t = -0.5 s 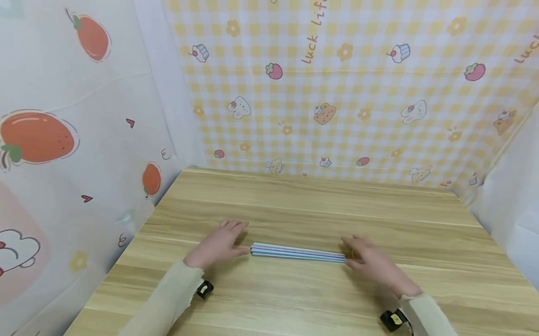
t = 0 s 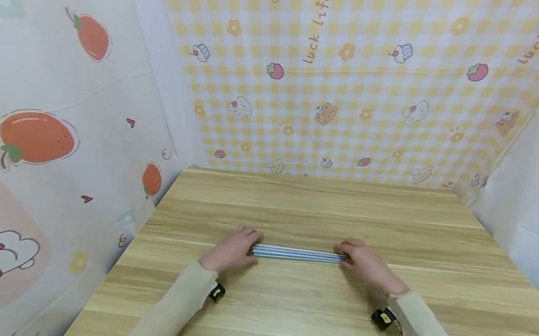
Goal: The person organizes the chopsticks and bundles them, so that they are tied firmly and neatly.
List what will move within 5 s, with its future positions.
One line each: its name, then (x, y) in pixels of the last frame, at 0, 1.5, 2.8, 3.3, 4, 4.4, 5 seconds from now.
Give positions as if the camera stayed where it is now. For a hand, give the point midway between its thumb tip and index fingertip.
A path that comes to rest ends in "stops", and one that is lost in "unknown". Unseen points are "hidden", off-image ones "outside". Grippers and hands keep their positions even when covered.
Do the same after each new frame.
left hand: (258, 250) (256, 256) (258, 255) (258, 256) (260, 255) (269, 254) (272, 254)
right hand: (335, 259) (338, 263) (337, 261) (331, 259) (329, 255) (329, 255) (334, 236)

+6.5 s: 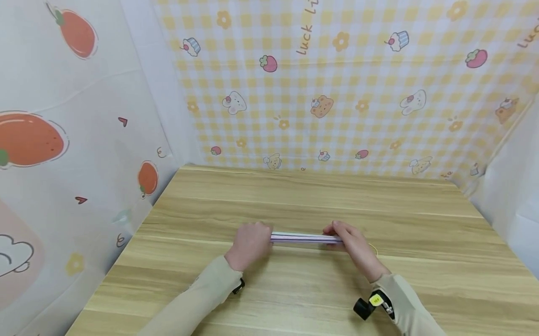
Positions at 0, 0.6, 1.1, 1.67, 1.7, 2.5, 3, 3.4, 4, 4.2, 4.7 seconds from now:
yellow rubber band: (370, 249) (370, 249) (370, 249) (370, 249) (370, 249) (370, 249) (358, 248) (358, 248) (361, 245) (363, 241) (350, 234)
right hand: (326, 228) (326, 228) (327, 228) (329, 223) (329, 223) (344, 221) (354, 258) (358, 259) (363, 251) (361, 242) (348, 233)

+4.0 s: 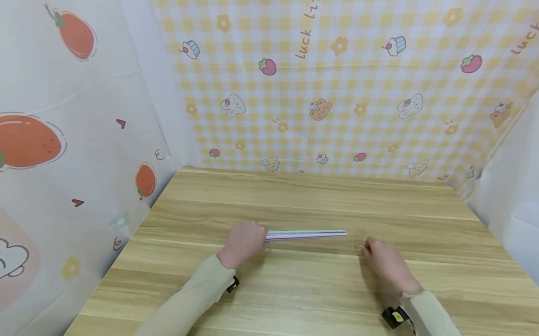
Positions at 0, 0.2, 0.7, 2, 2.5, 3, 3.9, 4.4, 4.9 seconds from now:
bundle of pastel chopsticks: (295, 235) (295, 235) (296, 237) (296, 229) (295, 227) (302, 231) (306, 239) (302, 236) (295, 232)
yellow rubber band: (360, 247) (362, 243) (350, 236) (327, 248) (331, 244) (340, 241) (344, 242) (338, 242) (332, 244)
right hand: (362, 254) (359, 245) (347, 235) (323, 265) (331, 244) (344, 238) (337, 239) (338, 244) (331, 259)

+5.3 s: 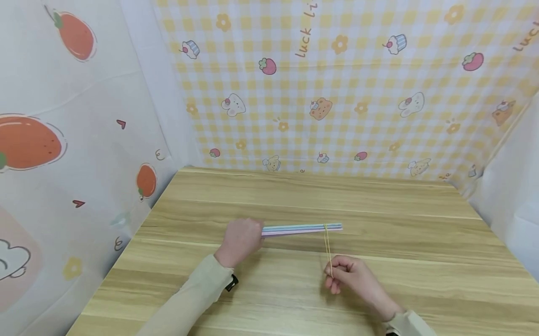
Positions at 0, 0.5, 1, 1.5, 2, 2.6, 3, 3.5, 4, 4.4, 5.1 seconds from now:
bundle of pastel chopsticks: (291, 230) (293, 225) (298, 232) (299, 237) (299, 238) (297, 239) (299, 239) stops
yellow rubber band: (328, 246) (335, 240) (342, 239) (339, 238) (336, 240) (333, 241) stops
right hand: (323, 272) (341, 238) (346, 237) (339, 238) (338, 239) (335, 241) (332, 243) (326, 241) (323, 240) (330, 243) (324, 243)

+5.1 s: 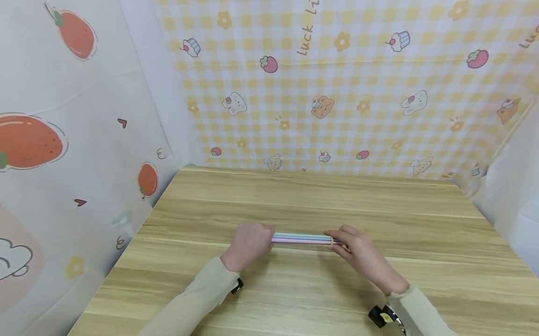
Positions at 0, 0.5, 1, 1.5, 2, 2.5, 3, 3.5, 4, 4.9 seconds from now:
yellow rubber band: (332, 241) (328, 243) (328, 240) (331, 240) (327, 241) (324, 243) (322, 240) (322, 240) (320, 241) (314, 240)
right hand: (325, 242) (318, 242) (329, 244) (328, 244) (321, 243) (315, 243) (315, 240) (320, 244) (314, 242) (313, 243)

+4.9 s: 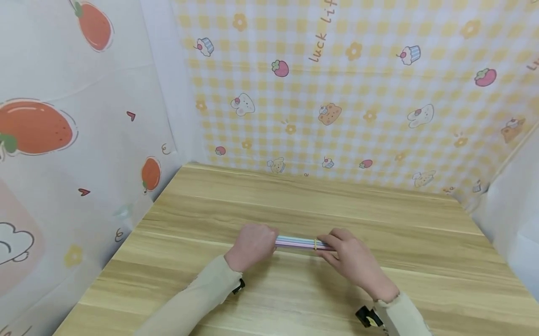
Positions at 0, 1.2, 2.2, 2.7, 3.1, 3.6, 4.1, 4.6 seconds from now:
right hand: (315, 248) (305, 246) (313, 250) (310, 248) (304, 245) (298, 245) (308, 250) (304, 247)

